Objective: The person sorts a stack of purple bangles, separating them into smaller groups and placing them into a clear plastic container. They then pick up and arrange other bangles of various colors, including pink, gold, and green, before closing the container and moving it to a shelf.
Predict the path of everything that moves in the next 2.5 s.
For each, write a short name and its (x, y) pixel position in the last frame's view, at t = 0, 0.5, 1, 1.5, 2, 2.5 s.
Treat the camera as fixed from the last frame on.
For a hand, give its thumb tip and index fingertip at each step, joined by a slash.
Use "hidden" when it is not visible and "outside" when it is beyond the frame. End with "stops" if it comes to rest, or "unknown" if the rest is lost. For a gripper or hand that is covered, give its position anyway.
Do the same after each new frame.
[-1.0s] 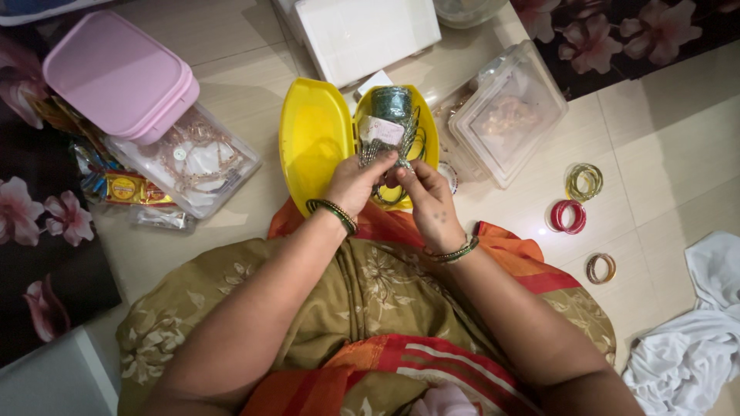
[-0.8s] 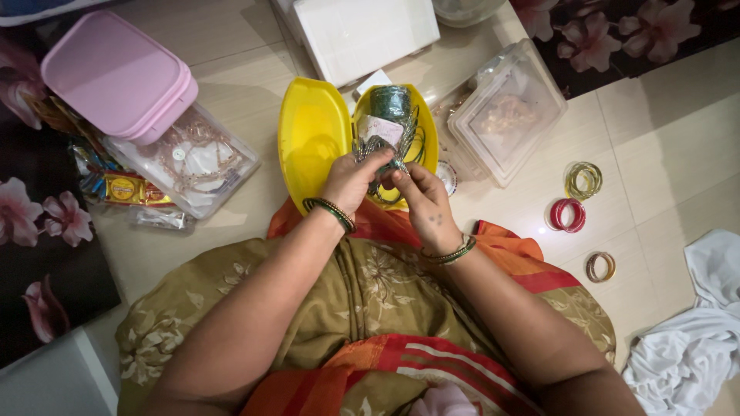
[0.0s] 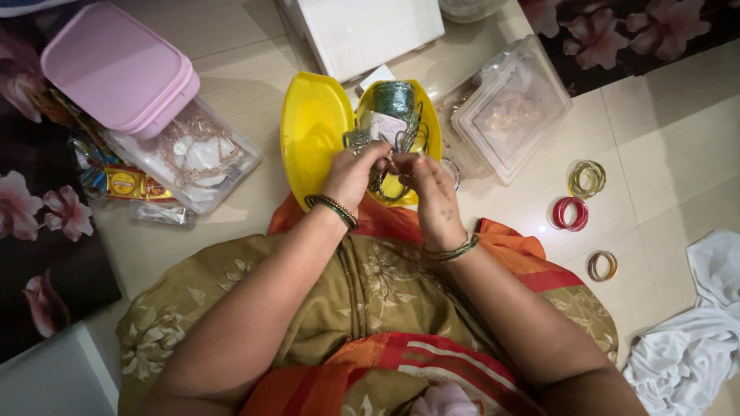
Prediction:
small bunch of silver bangles: (409, 132) (410, 129) (408, 139) (404, 144) (456, 146) (396, 153)
left hand: (382, 144)/(381, 160) (390, 149)/(394, 146) (373, 143)/(374, 149) (362, 138)/(371, 136) (378, 145)/(386, 139) (389, 158)/(392, 158)
right hand: (420, 160)/(397, 161) (408, 168)/(405, 158) (417, 144)/(409, 107) (414, 139)/(411, 126) (463, 150)/(470, 114) (402, 172)/(419, 119)

